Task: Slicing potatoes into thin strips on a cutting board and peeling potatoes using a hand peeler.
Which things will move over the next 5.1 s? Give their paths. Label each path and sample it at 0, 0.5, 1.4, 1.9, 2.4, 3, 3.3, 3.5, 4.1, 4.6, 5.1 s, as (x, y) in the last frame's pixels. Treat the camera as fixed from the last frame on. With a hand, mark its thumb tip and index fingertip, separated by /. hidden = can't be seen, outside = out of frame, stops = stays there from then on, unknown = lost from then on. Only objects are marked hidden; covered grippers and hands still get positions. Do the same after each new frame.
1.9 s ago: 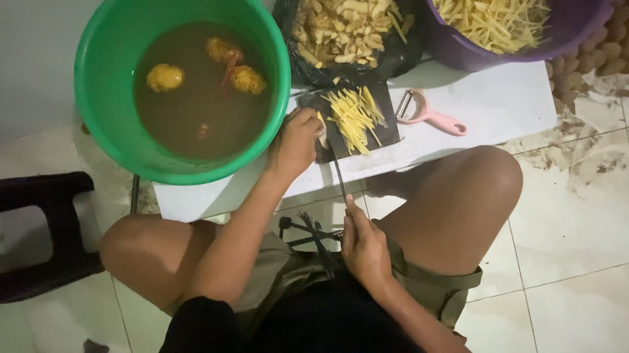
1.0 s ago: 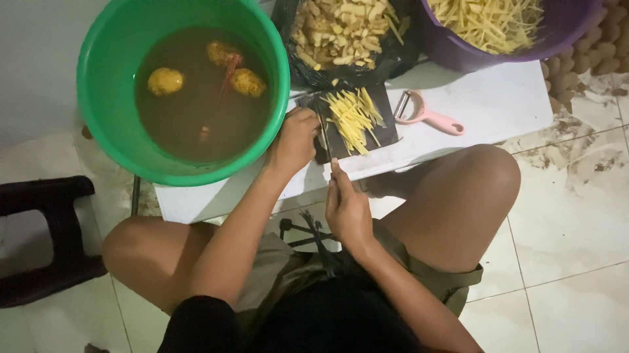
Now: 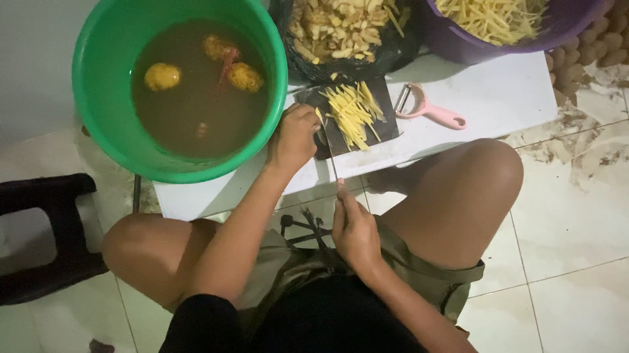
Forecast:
kitchen knife: (333, 162) (330, 152) (327, 151) (326, 152) (329, 158) (335, 153) (327, 151) (326, 151) (329, 158) (337, 155) (326, 154)
left hand: (319, 126)/(318, 129) (316, 126)/(314, 133) (308, 133)/(316, 130) (306, 134)/(316, 128) (311, 128)/(316, 130) stops
right hand: (340, 204)/(340, 183) (337, 194)/(336, 167) (333, 194)/(333, 165) (332, 192)/(331, 166) (335, 200)/(333, 182) (340, 189)/(338, 168) (335, 191)/(333, 167) (332, 193)/(331, 166) (336, 200)/(334, 181) (342, 195)/(341, 176) (333, 196)/(334, 168)

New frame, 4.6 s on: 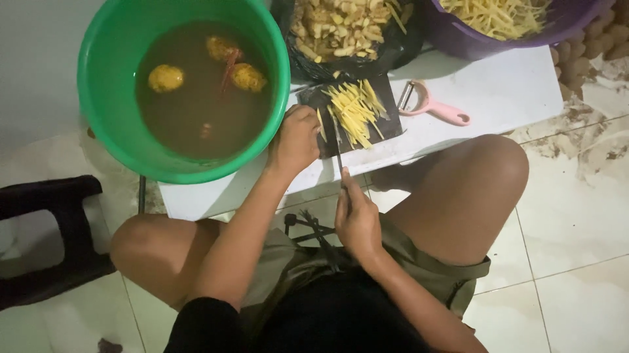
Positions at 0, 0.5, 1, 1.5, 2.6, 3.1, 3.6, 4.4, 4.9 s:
kitchen knife: (339, 155) (329, 154) (328, 150) (333, 147) (335, 168) (361, 166) (352, 171) (424, 132) (422, 132)
dark cutting board: (357, 115) (357, 115) (357, 115) (357, 115) (357, 115) (357, 115) (357, 115) (347, 105) (340, 122)
left hand: (319, 128)/(318, 133) (315, 128)/(318, 129) (315, 129)/(318, 131) (318, 130)/(319, 136) (316, 127)/(319, 132) (328, 144)/(329, 134) (354, 147)/(339, 132) (302, 149)/(299, 99) (300, 163)/(291, 120)
right hand: (344, 195)/(343, 176) (336, 196)/(337, 168) (334, 191)/(334, 164) (340, 187)/(338, 164) (345, 209)/(340, 194) (370, 203)/(369, 186) (366, 204)/(361, 188) (429, 178)/(426, 157) (428, 177)/(427, 157)

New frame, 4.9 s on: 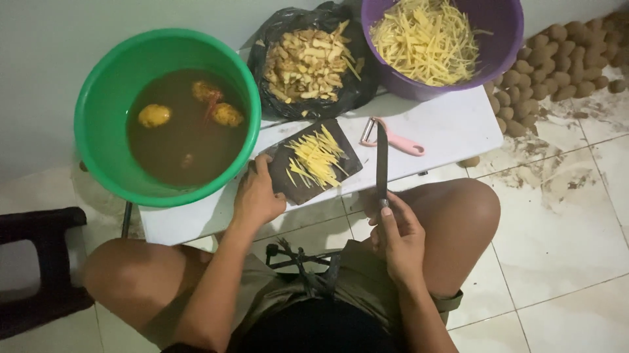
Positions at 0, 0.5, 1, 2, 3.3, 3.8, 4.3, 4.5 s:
kitchen knife: (381, 172) (386, 170) (446, 133) (419, 51) (484, 31) (459, 42) (489, 49) (512, 35)
dark cutting board: (313, 162) (321, 165) (360, 81) (396, 11) (389, 10) (407, 16) (342, 74) (310, 152)
small pile of potato strips: (316, 157) (324, 163) (366, 74) outside (450, 20) hidden hidden hidden
left hand: (277, 198)/(269, 160) (281, 206)/(266, 165) (302, 130)/(289, 77) (346, 34)/outside (340, 30)/outside (342, 18)/outside (289, 119)/(277, 72) (264, 190)/(250, 154)
right hand: (388, 211)/(387, 193) (386, 212)/(392, 192) (450, 187)/(454, 165) (429, 92)/(435, 72) (484, 72)/(493, 57) (471, 85)/(476, 67) (494, 81)/(502, 69) (509, 82)/(517, 66)

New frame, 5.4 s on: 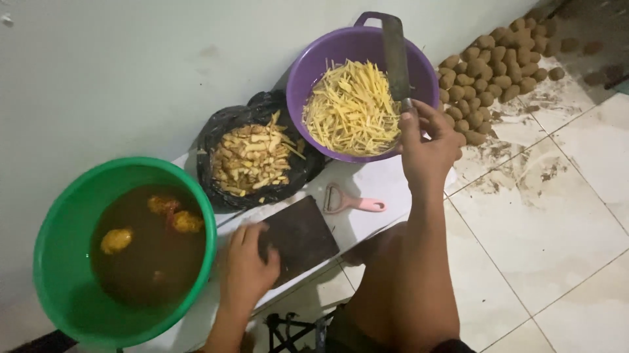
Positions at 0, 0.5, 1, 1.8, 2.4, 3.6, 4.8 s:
kitchen knife: (399, 76) (388, 87) (384, 78) (389, 78) (393, 77) (378, 90) (366, 177)
yellow whole potato: (116, 240) (116, 240) (116, 240) (116, 240) (116, 240) (116, 240) (136, 208)
left hand: (270, 251)/(266, 230) (319, 120)/(320, 115) (321, 112)/(321, 111) (324, 103)/(327, 103) (326, 101)/(332, 99) (161, 226)/(157, 204) (134, 223)/(129, 197)
right hand: (408, 120)/(413, 107) (397, 119)/(404, 106) (395, 115)/(399, 101) (403, 115)/(406, 101) (407, 118)/(412, 102) (398, 121)/(397, 111) (397, 192)/(390, 176)

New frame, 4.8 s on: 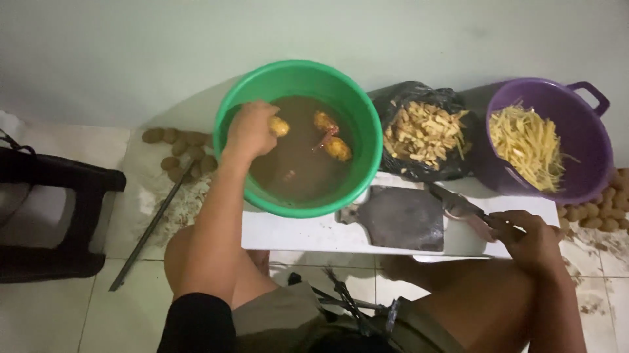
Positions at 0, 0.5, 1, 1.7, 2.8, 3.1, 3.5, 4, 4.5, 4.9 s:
kitchen knife: (468, 208) (484, 206) stops
yellow whole potato: (277, 126) (276, 138) (280, 140) (277, 140) (274, 139) (274, 147) (275, 148) (276, 148) (270, 133) (274, 141)
red toothbrush: (324, 140) (324, 140) (324, 140) (318, 164) (290, 146) (296, 139) (300, 131) (304, 130) (306, 156) (306, 123)
left hand: (265, 137)/(273, 114) (267, 151)/(274, 134) (279, 150)/(276, 136) (275, 121)/(284, 137) (277, 125)/(283, 141) (277, 127)/(279, 138) (281, 130)/(286, 142) (280, 130)/(285, 141) (269, 116)/(278, 126) (273, 119)/(284, 132)
right hand: (498, 233)/(497, 218) (509, 227)/(513, 210) (383, 179)/(373, 162) (327, 168)/(328, 167) (300, 133)/(309, 132) (310, 127)/(316, 132) (311, 124)/(315, 126) (318, 123)/(319, 125) (315, 142)/(321, 142) (320, 115)/(330, 126)

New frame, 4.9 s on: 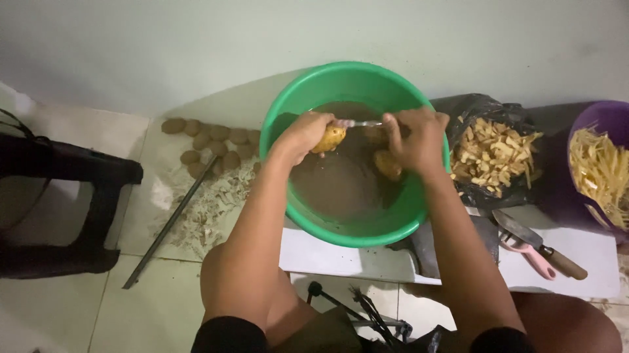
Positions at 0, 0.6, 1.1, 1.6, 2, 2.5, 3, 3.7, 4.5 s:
red toothbrush: (367, 124) (359, 132) (353, 146) (370, 127) (367, 127) (367, 127) (368, 127) (359, 134) (363, 134)
left hand: (332, 113)/(339, 128) (331, 117)/(339, 133) (329, 110)/(339, 126) (340, 109)/(344, 120) (339, 111)/(342, 126) (339, 115)/(341, 133) (339, 117)/(342, 134) (344, 126)/(341, 139) (343, 126)/(343, 138)
right hand: (386, 119)/(392, 131) (384, 122)/(383, 133) (371, 133)/(378, 144) (390, 119)/(392, 139) (385, 121)/(385, 131) (385, 122)/(386, 131) (388, 119)/(390, 132) (384, 120)/(385, 140) (388, 119)/(384, 136)

